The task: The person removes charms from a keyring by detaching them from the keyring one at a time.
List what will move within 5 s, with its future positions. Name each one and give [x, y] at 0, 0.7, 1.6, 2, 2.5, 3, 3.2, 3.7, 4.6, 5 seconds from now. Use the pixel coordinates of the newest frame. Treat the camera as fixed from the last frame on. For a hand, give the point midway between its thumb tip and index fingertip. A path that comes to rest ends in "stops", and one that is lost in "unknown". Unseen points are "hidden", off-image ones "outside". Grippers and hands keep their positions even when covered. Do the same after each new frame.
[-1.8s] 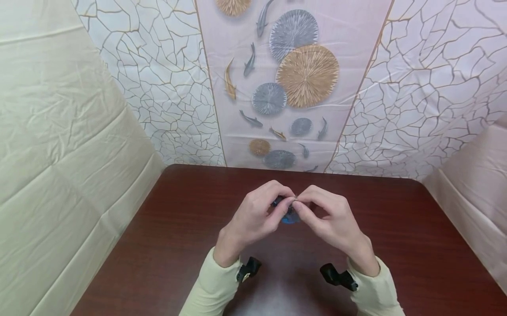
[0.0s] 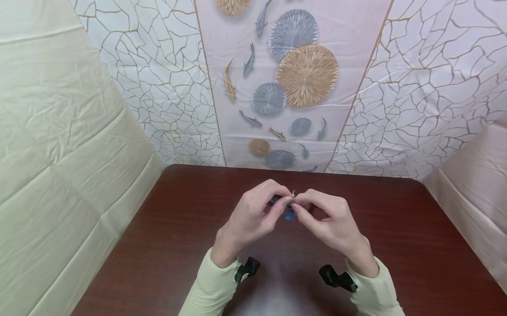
small bright blue charm: [274, 200] [275, 201] [272, 199] [262, 195] [266, 192] [262, 197] [262, 202] [262, 211] stops
gray and yellow figure charm: hidden hidden hidden [285, 207] [293, 202] stops
left hand: [295, 200] [295, 200] [292, 197] [283, 192] [273, 185] [269, 188] [269, 192] [269, 202] stops
right hand: [297, 207] [298, 206] [297, 209] [298, 208] [305, 202] stops

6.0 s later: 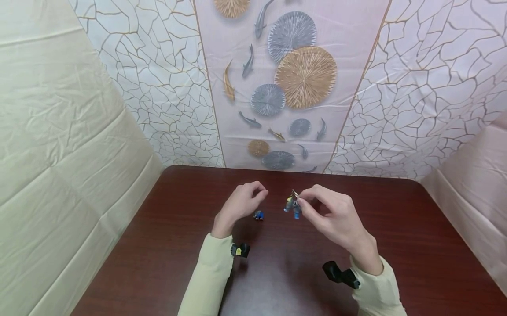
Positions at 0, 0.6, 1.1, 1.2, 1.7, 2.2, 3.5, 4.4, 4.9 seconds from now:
metal keyring with charms: [295, 198] [293, 198] [293, 198] [293, 199] [292, 202] [289, 202] [292, 205] [296, 209] [296, 209]
gray and yellow figure charm: [288, 205] [287, 205] [287, 205] [286, 206] [286, 209] [278, 215] [286, 220] hidden hidden
left hand: [272, 192] [275, 187] [281, 191] [284, 193] [294, 200] [288, 199] [295, 203] [299, 207] [298, 209]

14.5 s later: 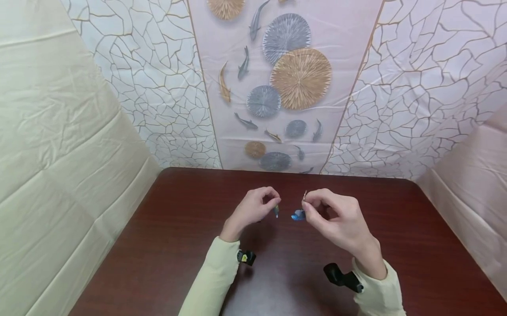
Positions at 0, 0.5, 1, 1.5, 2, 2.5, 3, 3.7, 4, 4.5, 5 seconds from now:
metal keyring with charms: [304, 199] [304, 198] [303, 198] [301, 199] [301, 198] [297, 197] stops
gray and yellow figure charm: [276, 211] [275, 221] [273, 221] [269, 216] [268, 217] [268, 217] hidden hidden hidden hidden hidden
left hand: [284, 200] [283, 210] [281, 211] [278, 202] [278, 193] [282, 194] [290, 203] [303, 211] [301, 210] [291, 211] [295, 209]

